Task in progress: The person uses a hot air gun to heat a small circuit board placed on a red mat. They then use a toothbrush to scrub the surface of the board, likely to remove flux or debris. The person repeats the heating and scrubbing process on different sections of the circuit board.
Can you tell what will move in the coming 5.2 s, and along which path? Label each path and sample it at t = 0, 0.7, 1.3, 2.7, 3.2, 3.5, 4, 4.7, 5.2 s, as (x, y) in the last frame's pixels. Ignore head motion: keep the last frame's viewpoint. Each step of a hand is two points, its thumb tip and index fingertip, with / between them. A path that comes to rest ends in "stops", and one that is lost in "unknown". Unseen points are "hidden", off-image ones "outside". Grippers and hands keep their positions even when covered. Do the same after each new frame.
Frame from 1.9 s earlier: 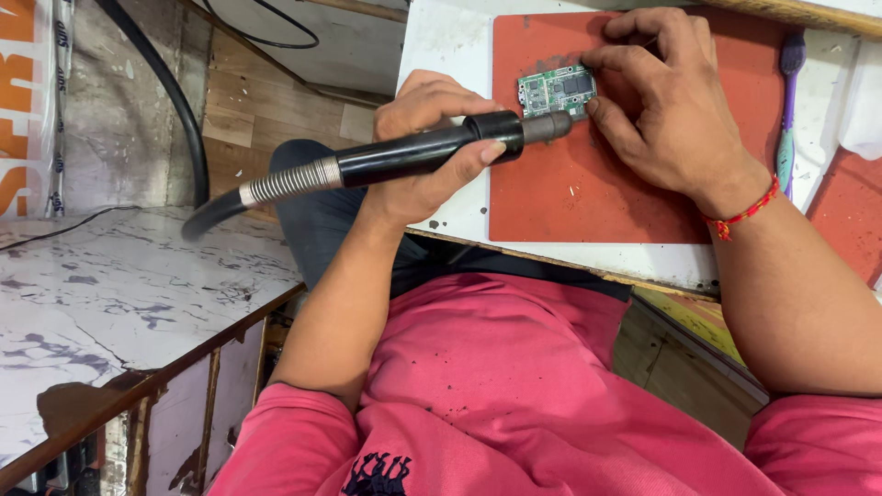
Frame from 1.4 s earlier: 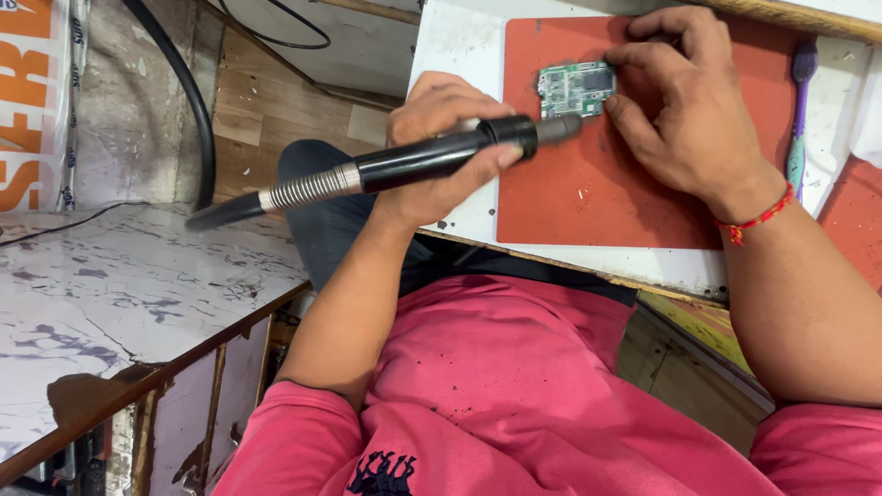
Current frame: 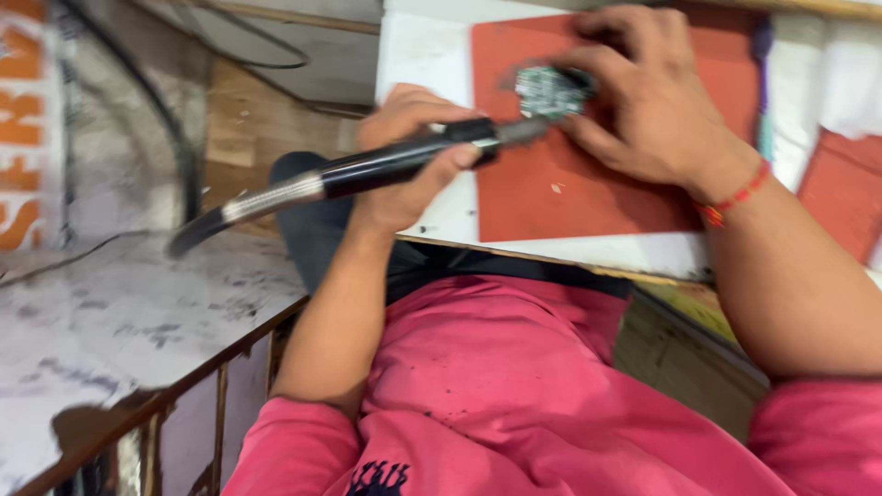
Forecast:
black hot air gun: (389, 164) (388, 163) (383, 161) (387, 163) (360, 149) (362, 138) (380, 155) (364, 134) (372, 136)
left hand: (470, 140)/(458, 110) (465, 135)/(450, 106) (468, 138)/(456, 108) (471, 141)/(458, 111) (450, 123)/(436, 97) (461, 118)/(440, 90) (474, 131)/(455, 99) (455, 117)/(442, 88) (470, 120)/(451, 87)

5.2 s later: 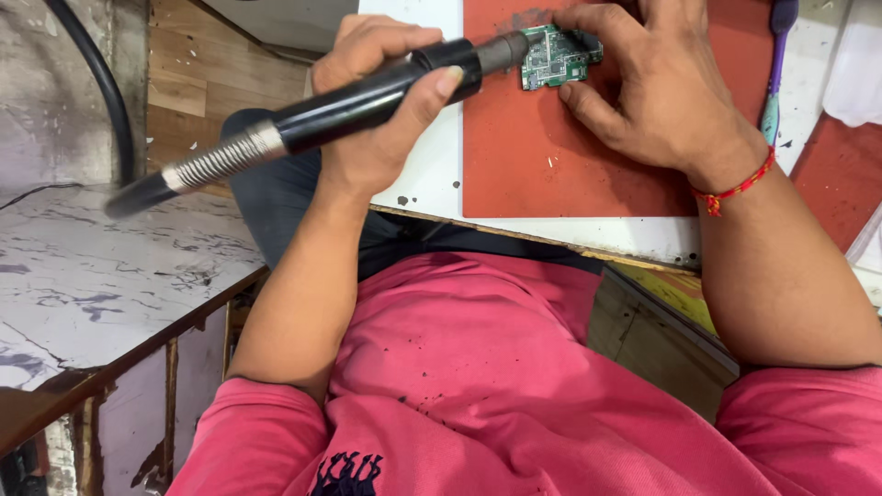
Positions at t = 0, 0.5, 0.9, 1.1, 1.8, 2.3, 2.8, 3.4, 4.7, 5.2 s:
black hot air gun: (358, 106) (355, 107) (357, 104) (356, 102) (366, 108) (357, 108) (361, 116) (363, 118) (366, 128) (356, 120)
small green circuit board: (558, 56) (559, 58) (559, 62) (560, 62) (555, 63) (554, 62) (548, 54) (536, 49) (531, 63) (555, 56)
right hand: (578, 89)/(575, 28) (577, 93)/(575, 30) (577, 95)/(574, 32) (577, 97)/(575, 34) (576, 96)/(568, 37) (574, 95)/(573, 32) (583, 79)/(579, 24) (572, 82)/(578, 20) (567, 92)/(586, 56) (563, 88)/(571, 21)

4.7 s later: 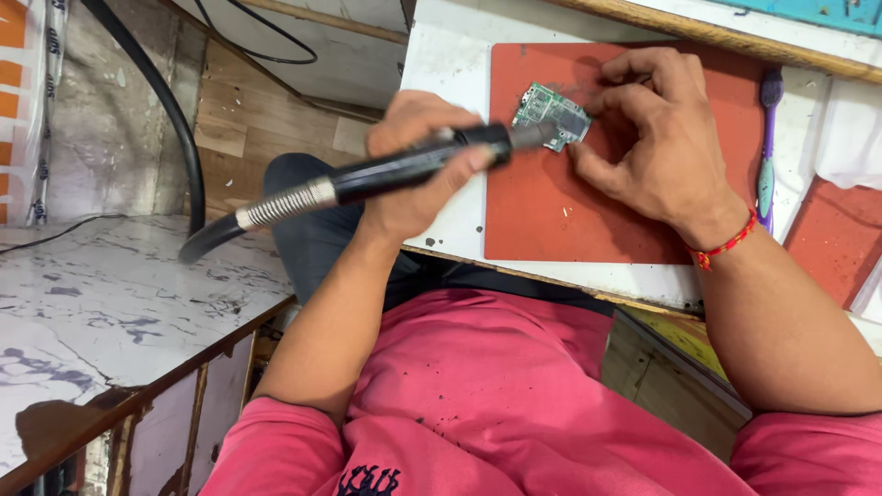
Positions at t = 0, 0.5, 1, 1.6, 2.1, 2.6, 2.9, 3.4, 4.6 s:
small green circuit board: (551, 116) (574, 111) (570, 112) (580, 101) (579, 104) (580, 104) (580, 104) (572, 110) (553, 137)
right hand: (583, 143)/(601, 113) (580, 139)/(589, 82) (593, 137)/(583, 88) (593, 131)/(599, 81) (593, 132)/(598, 84) (593, 133)/(598, 83) (593, 132)/(598, 84) (591, 146)/(584, 93) (590, 145)/(586, 103)

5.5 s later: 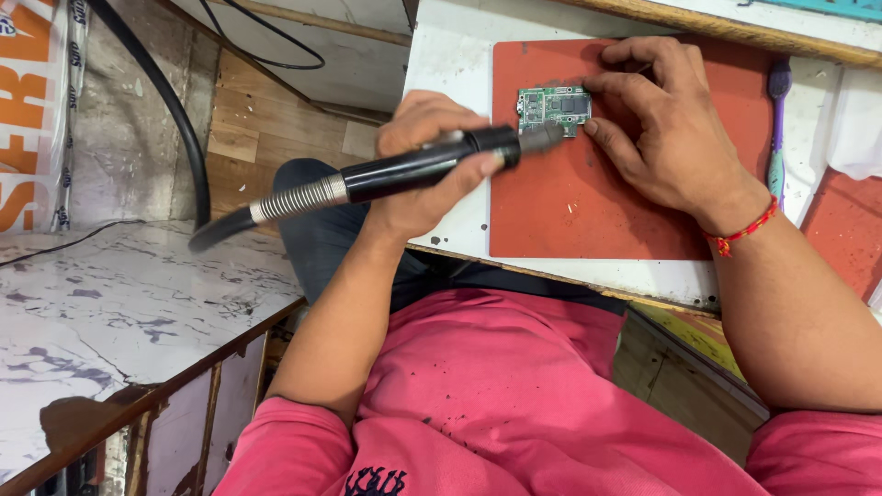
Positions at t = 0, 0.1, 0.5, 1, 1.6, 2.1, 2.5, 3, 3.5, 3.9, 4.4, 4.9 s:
left hand: (500, 166)/(486, 137) (503, 172)/(490, 141) (501, 168)/(489, 140) (500, 162)/(481, 133) (501, 158)/(481, 122) (502, 150)/(481, 117) (495, 149)/(474, 115) (500, 151)/(483, 117) (491, 150)/(471, 117) stops

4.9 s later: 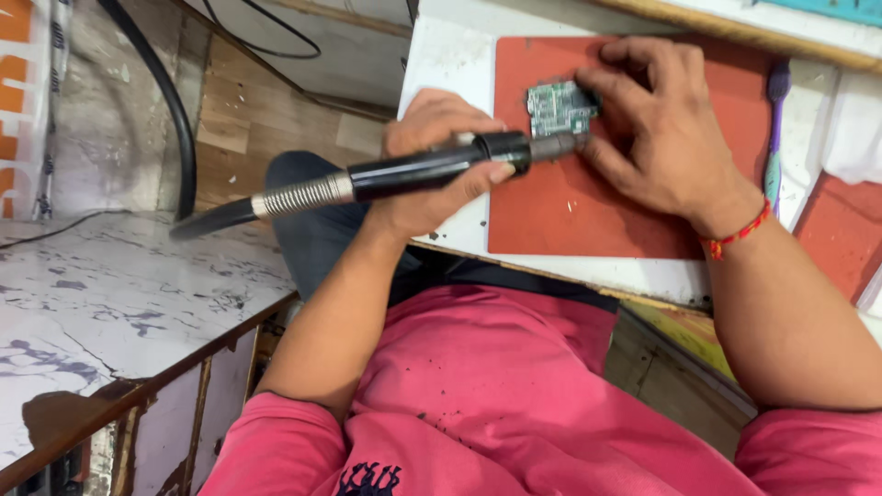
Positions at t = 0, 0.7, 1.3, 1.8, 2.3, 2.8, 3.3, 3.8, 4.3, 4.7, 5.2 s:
black hot air gun: (422, 169) (409, 156) (409, 156) (397, 146) (404, 153) (390, 152) stops
small green circuit board: (562, 107) (549, 127) (549, 119) (543, 123) (549, 120) (552, 110) (559, 111) (568, 106) (565, 103) (566, 108) (567, 111)
left hand: (498, 152)/(482, 117) (487, 142)/(469, 120) (502, 145)/(480, 108) (485, 132)/(465, 105) (495, 149)/(473, 114) (480, 135)/(460, 105) (471, 134)/(451, 110) (472, 139)/(460, 107) (475, 143)/(458, 111) (480, 141)/(463, 114) (481, 146)/(465, 117)
right hand: (593, 136)/(589, 77) (578, 152)/(572, 87) (582, 144)/(580, 86) (581, 141)/(578, 90) (586, 130)/(590, 93) (587, 126)/(594, 89) (587, 131)/(589, 73) (583, 136)/(584, 77) (584, 131)/(577, 72) (588, 136)/(576, 80) (590, 137)/(579, 79)

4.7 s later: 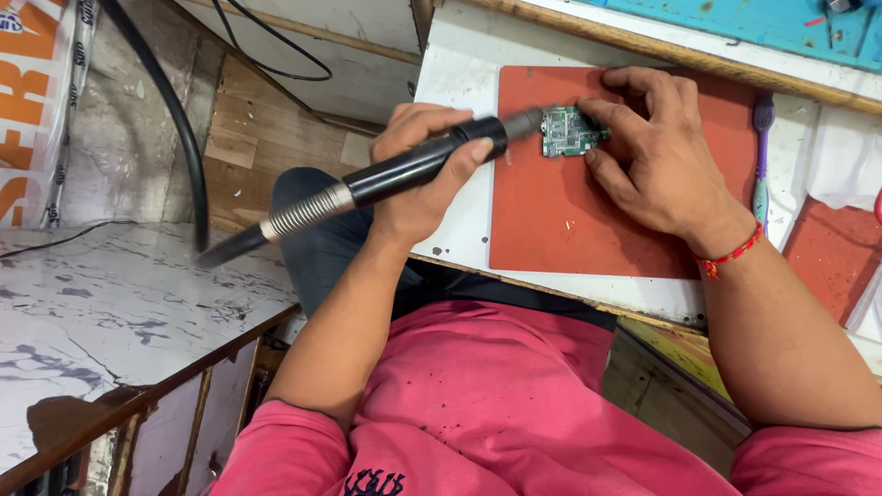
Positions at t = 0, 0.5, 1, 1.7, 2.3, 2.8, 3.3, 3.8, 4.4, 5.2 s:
black hot air gun: (411, 168) (410, 171) (419, 180) (412, 179) (428, 185) (432, 182) (427, 177) (417, 172) (412, 174) (426, 180)
small green circuit board: (573, 130) (575, 132) (573, 142) (579, 150) (573, 141) (562, 150) (558, 145) (568, 139) (564, 134) (564, 145)
right hand: (594, 156)/(584, 103) (596, 157)/(587, 103) (596, 170)/(588, 117) (598, 173)/(592, 118) (595, 168)/(587, 113) (595, 169)/(587, 118) (603, 160)/(588, 114) (614, 147)/(613, 114) (602, 140)/(599, 108) (580, 171)/(580, 117)

